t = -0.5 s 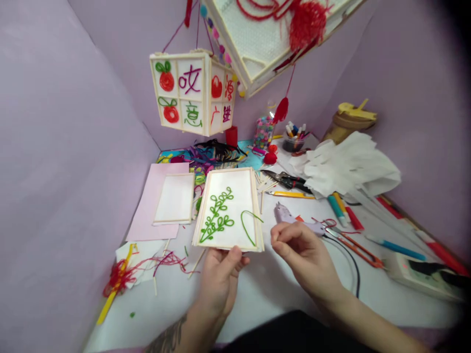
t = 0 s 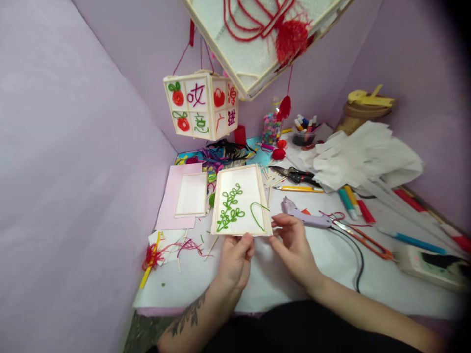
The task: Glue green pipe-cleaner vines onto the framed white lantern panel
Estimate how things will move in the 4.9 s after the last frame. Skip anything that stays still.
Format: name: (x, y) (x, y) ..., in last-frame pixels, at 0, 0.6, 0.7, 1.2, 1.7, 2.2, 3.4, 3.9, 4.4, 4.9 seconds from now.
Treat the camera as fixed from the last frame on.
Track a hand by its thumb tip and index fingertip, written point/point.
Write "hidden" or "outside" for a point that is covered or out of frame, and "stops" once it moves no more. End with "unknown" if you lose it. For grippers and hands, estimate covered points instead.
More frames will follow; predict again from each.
wood-framed white panel with green vine: (241, 201) (244, 197) (243, 198) (244, 196) (243, 196) (242, 196) (243, 196) (243, 193) (246, 193) (248, 193)
left hand: (254, 231)/(248, 229) (258, 232)/(254, 223) (259, 239)/(254, 228) (243, 221)/(254, 220) (238, 229)/(243, 226) (238, 229)/(241, 228) (227, 223)/(231, 226) (271, 209)/(275, 202) (258, 210)/(261, 215) (255, 203)/(260, 203)
right hand: (270, 235)/(278, 222) (258, 261)/(252, 225) (258, 260)/(251, 224) (256, 259)/(249, 226) (254, 260)/(243, 231) (253, 258)/(243, 230) (255, 258)/(242, 231) stops

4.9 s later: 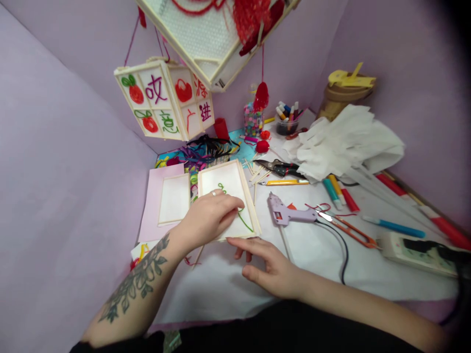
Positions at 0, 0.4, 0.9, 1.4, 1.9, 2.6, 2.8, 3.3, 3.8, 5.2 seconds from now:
green pipe-cleaner strand: (240, 214) (240, 213) (240, 211) (241, 210) (241, 212) (241, 212) (240, 208) (245, 213) (250, 226) (245, 216)
left hand: (235, 210)/(241, 209) (235, 210)/(240, 211) (234, 209)/(236, 208) (240, 206)/(240, 204) (241, 206)/(242, 209) (242, 206)/(244, 209) (238, 203)/(242, 204) (243, 209)/(242, 211) (244, 208)/(243, 214) (236, 211)/(250, 215)

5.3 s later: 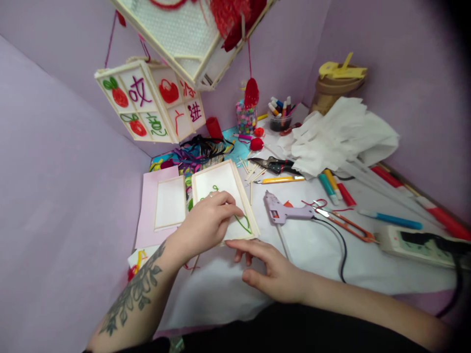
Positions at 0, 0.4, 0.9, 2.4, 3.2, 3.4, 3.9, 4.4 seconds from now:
wood-framed white panel with green vine: (222, 201) (222, 201) (222, 202) (223, 202) (224, 201) (223, 205) (210, 206) (212, 209)
green pipe-cleaner strand: (240, 219) (239, 216) (241, 211) (249, 228) (236, 209) (235, 208) (222, 207) (228, 218)
left hand: (228, 214)/(244, 217) (227, 212)/(242, 215) (235, 216)/(238, 219) (245, 220)/(243, 225) (238, 238)/(229, 241) (238, 293)/(221, 303) (215, 231)/(235, 231) (225, 238)/(225, 228)
right hand: (239, 277)/(226, 245) (239, 277)/(226, 244) (240, 277)/(226, 245) (242, 278)/(225, 246) (241, 277)/(227, 244) (241, 276)/(228, 244) (239, 276)/(225, 251) (260, 246)/(272, 251)

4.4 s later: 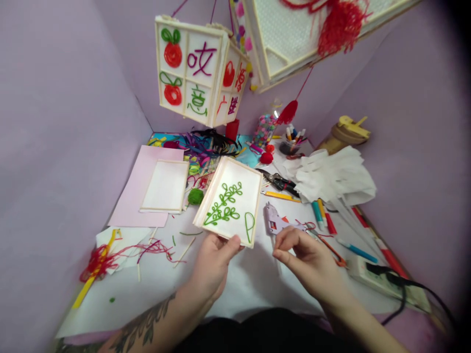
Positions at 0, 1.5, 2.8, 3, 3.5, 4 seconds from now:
wood-framed white panel with green vine: (230, 201) (216, 199) stops
green pipe-cleaner strand: (247, 214) (230, 207) stops
lavender hot glue gun: (278, 222) (290, 217) (230, 177) (227, 181) (228, 159) (277, 156)
left hand: (243, 233)/(237, 223) (223, 229)/(218, 215) (232, 235)/(222, 216) (232, 235)/(222, 214) (232, 236)/(221, 218) (228, 232)/(220, 220)
right hand: (273, 248)/(285, 255) (290, 231)/(286, 219) (232, 194)/(234, 194) (231, 197)/(231, 200) (227, 173)/(222, 172) (263, 170)/(265, 175)

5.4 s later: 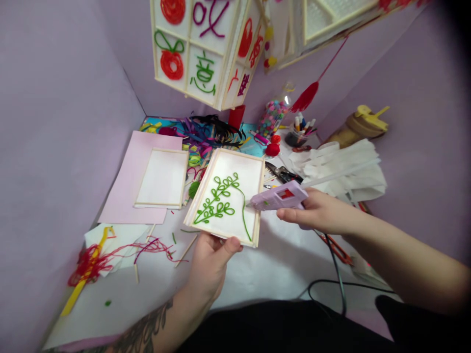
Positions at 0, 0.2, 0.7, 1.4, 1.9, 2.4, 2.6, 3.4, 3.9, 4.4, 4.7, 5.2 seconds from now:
lavender hot glue gun: (282, 197) (283, 197) (287, 198) (290, 201) (290, 204) (282, 205) (279, 204) (282, 201) (287, 198) (407, 173) (285, 216) (276, 228)
right hand: (274, 214)/(279, 217) (276, 213)/(279, 216) (280, 213)/(282, 218) (285, 217)/(293, 222) (286, 222)/(279, 219) (279, 223)/(275, 223) (276, 222)/(275, 222) (278, 219)/(279, 220) (282, 215)/(282, 216) (350, 189)/(359, 176) (294, 227)/(287, 209) (270, 198)/(262, 203)

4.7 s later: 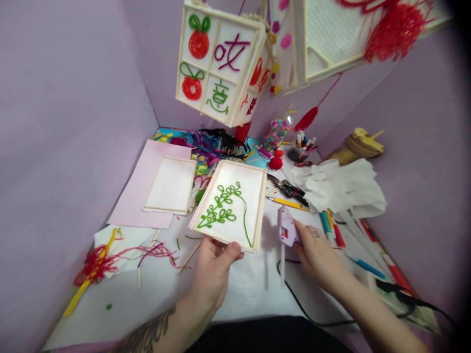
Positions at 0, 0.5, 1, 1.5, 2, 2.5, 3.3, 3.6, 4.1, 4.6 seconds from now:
lavender hot glue gun: (288, 227) (280, 235) stops
right hand: (296, 240)/(290, 221) (275, 208)/(267, 212) (252, 203)/(250, 207) (256, 212)/(258, 218) (271, 203)/(265, 205) (256, 194)/(253, 199) (270, 223)/(274, 229) (271, 225)/(274, 228) (293, 236)/(273, 217) (288, 235)/(271, 220)

